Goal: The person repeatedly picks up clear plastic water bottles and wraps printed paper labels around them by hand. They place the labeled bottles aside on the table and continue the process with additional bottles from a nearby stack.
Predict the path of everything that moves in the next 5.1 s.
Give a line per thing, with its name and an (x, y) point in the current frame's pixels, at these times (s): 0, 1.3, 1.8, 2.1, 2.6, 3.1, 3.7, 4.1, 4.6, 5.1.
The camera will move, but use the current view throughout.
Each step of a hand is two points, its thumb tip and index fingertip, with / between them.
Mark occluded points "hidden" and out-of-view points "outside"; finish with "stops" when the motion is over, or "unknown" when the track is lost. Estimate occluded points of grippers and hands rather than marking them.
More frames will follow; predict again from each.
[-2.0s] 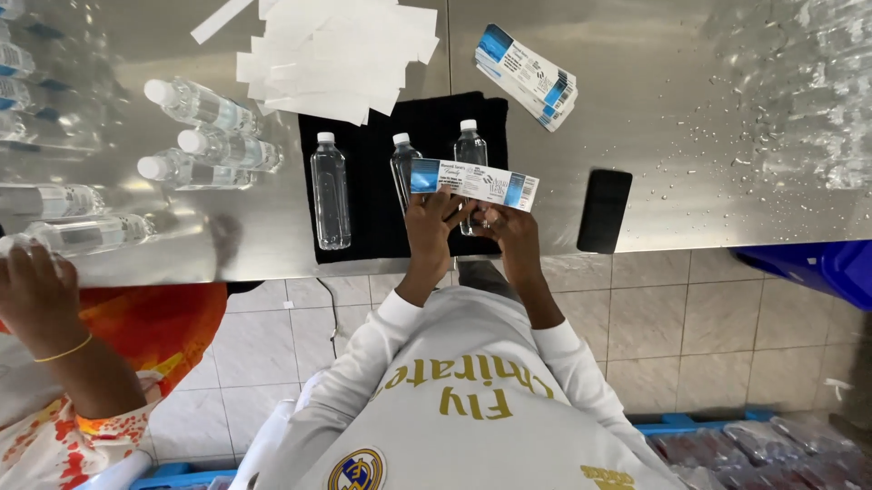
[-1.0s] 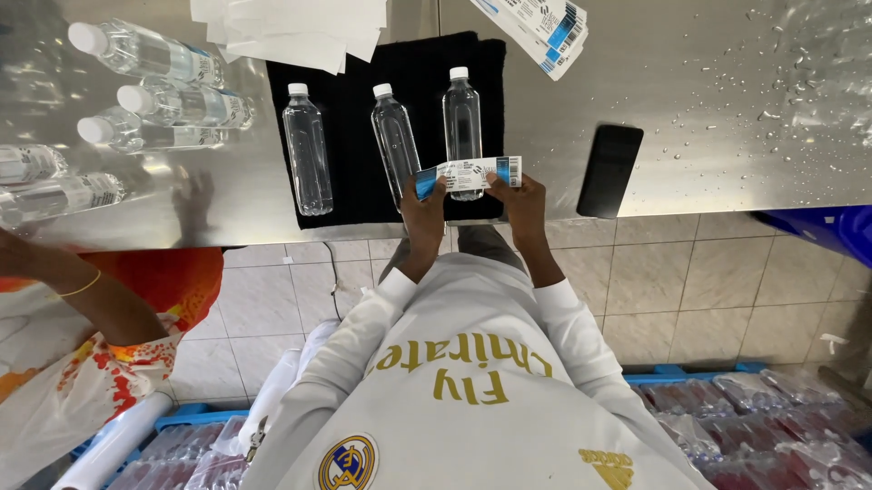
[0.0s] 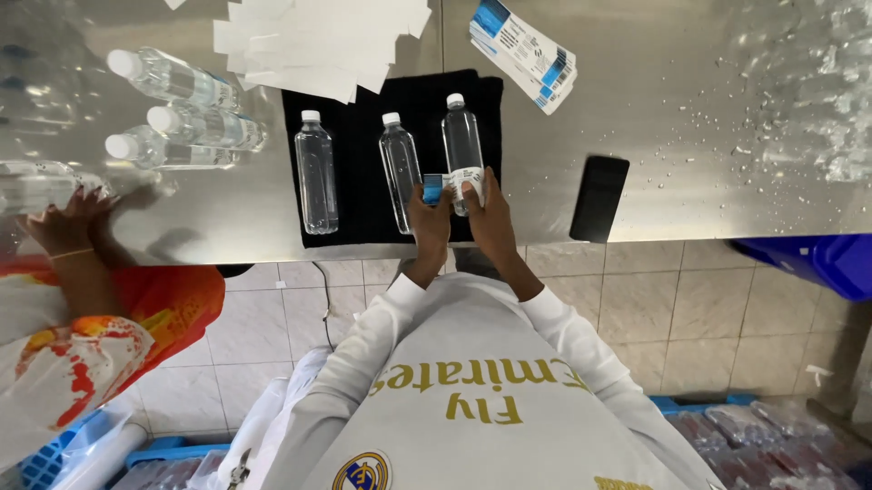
clear water bottle: (463, 152) (235, 234) (232, 202) stops
blue and white printed label: (459, 182) (252, 225) (251, 195) stops
blue and white printed label: hidden (519, 46) (518, 46) (502, 109) (475, 179) (473, 206) (422, 183) (457, 190) (464, 197) (518, 132)
left hand: (445, 188)/(442, 190) (290, 210)/(256, 218) (284, 191)/(242, 194) (302, 218)/(271, 221) (446, 169)/(446, 157) (465, 191)/(468, 178) (406, 151)/(409, 132) (424, 190)/(431, 171) (464, 174)/(469, 166) (274, 7)/(281, 17)
right hand: (466, 180)/(486, 170) (519, 89)/(522, 54) (548, 73)/(544, 61) (522, 127)/(531, 116) (483, 191)/(494, 168) (476, 197)/(482, 182) (496, 231)/(497, 217) (482, 180)/(481, 175) (468, 185)/(466, 178) (564, 153)/(565, 143)

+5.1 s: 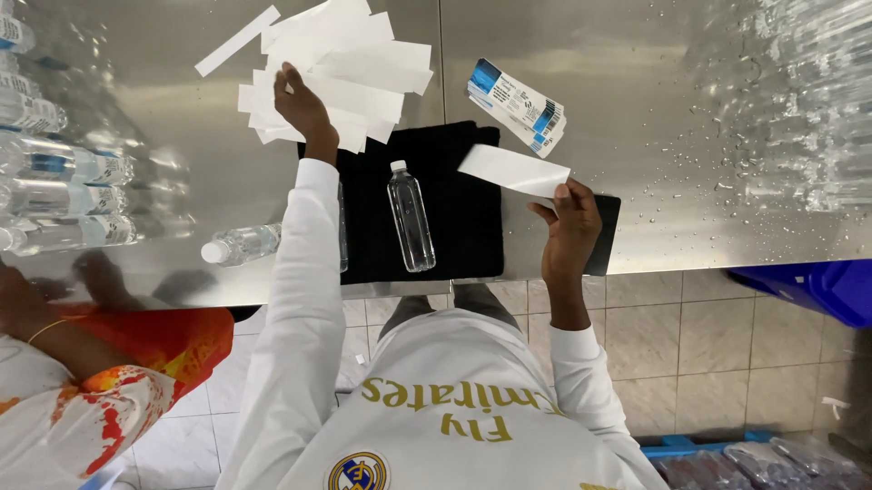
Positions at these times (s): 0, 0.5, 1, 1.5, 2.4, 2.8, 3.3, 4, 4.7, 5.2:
clear water bottle: (410, 218) (410, 218) (410, 218) (410, 218) (396, 211) (387, 214) (308, 326) (194, 265) (187, 270) (187, 270)
blue and white printed label: (515, 170) (422, 213) (418, 242) (418, 250) (408, 238) (398, 244) (338, 308) hidden hidden hidden
blue and white printed label: hidden hidden hidden hidden hidden hidden hidden (520, 93) (435, 223) (444, 248)
left hand: (291, 68)/(297, 76) (415, 248)/(398, 221) (395, 248)/(391, 248) (399, 251)/(395, 255) (399, 243)/(393, 249) (385, 249)/(363, 245) (358, 317)/(318, 280) (248, 252)/(201, 267) (410, 222)/(409, 210) (434, 240)/(432, 229)
right hand: (559, 188)/(559, 179) (424, 246)/(419, 224) (437, 240)/(442, 243) (434, 246)/(441, 248) (409, 231)/(424, 223) (389, 243)/(397, 221) (339, 334)/(306, 273) (536, 117)/(528, 107) (445, 238)/(447, 216) (448, 239)/(451, 235)

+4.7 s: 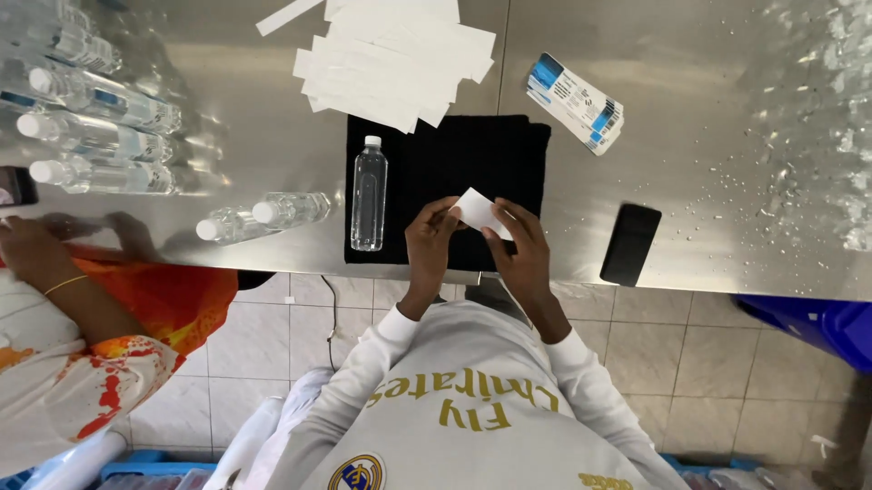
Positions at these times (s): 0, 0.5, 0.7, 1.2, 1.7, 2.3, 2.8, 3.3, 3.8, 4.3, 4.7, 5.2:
clear water bottle: (368, 195) (368, 195) (368, 195) (368, 195) (368, 195) (368, 195) (368, 195) (392, 178) (423, 186) stops
blue and white printed label: (480, 212) (483, 239) (471, 231) (473, 253) (486, 238) (536, 171) (409, 218) (365, 243) (430, 225) (429, 221) stops
left hand: (454, 209)/(454, 197) (476, 230)/(473, 219) (440, 210)/(441, 201) (479, 231)/(470, 211) (490, 246)/(496, 220) (354, 97)/(363, 100) (414, 240)/(396, 212) (363, 246)/(354, 241) (404, 222)/(398, 224) (410, 219)/(404, 229) (411, 219)/(405, 227) (413, 215)/(407, 218)
right hand: (488, 229)/(494, 207) (489, 230)/(492, 226) (501, 253)/(505, 254) (494, 246)/(501, 229) (487, 239)/(493, 232) (583, 206)/(582, 200) (421, 210)/(418, 196) (385, 204)/(409, 153) (444, 252)/(445, 237) (443, 220)/(449, 223) (444, 221)/(449, 223) (449, 222)/(457, 194)

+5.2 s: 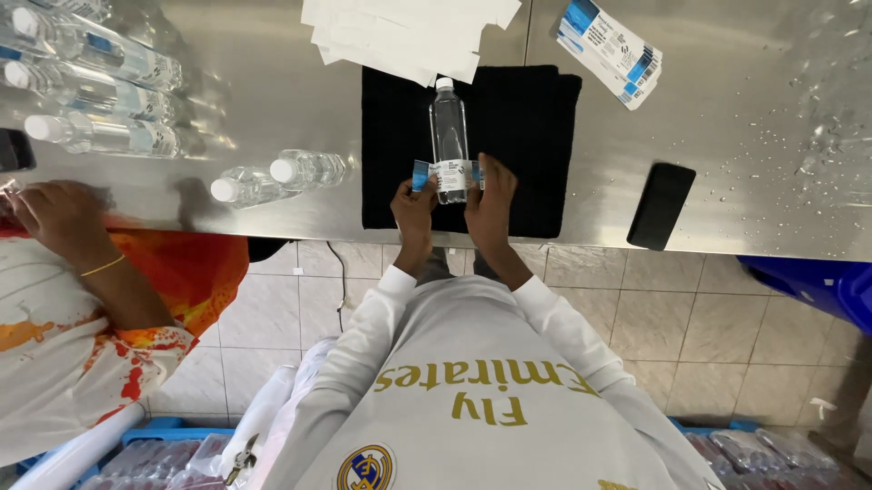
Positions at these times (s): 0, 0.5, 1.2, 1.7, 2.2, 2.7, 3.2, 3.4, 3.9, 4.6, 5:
clear water bottle: (450, 139) (445, 141) (409, 161) (296, 110) hidden hidden hidden hidden (298, 113) stops
clear water bottle: hidden hidden hidden hidden hidden outside outside outside (493, 188) (382, 169) (393, 169)
clear water bottle: hidden hidden hidden hidden hidden outside outside outside (510, 159) (464, 181) (471, 181)
clear water bottle: hidden hidden hidden hidden hidden outside outside outside (560, 178) (536, 170) (536, 170)
blue and white printed label: (450, 176) (431, 168) (409, 172) hidden hidden hidden hidden hidden hidden hidden hidden
left hand: (436, 173)/(429, 177) (427, 168)/(411, 169) (427, 183)/(403, 151) (404, 212)/(382, 191) (688, 101)/(682, 81) outside outside outside (512, 199)/(490, 169) (400, 170)/(352, 132) (483, 171)/(468, 137)
right hand: (475, 181)/(485, 150) (415, 154)/(439, 143) (397, 197)/(387, 118) (312, 144)/(298, 90) (817, 123)/(848, 118) outside outside outside (527, 197)/(528, 174) (583, 113)/(602, 85) (625, 95)/(623, 83)

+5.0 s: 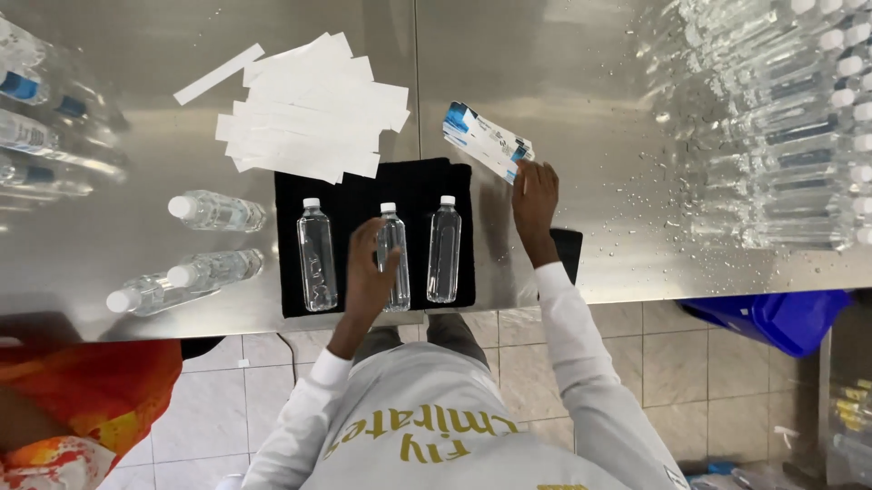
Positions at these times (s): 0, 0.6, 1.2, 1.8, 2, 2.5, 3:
blue and white printed label: (490, 142) (458, 247) (436, 266) (428, 264) (429, 260) (497, 231) (485, 183)
left hand: (398, 247)/(382, 218) (440, 242)/(445, 236) (408, 256)/(411, 254) (419, 252)/(423, 231) (438, 278)/(441, 245) (490, 211)/(499, 208) (340, 131)/(351, 129)
right hand: (519, 171)/(516, 161) (453, 254)/(462, 233) (470, 265)/(474, 263) (454, 253)/(454, 248) (457, 254)/(454, 248) (506, 232)/(503, 226) (529, 207)/(526, 203)

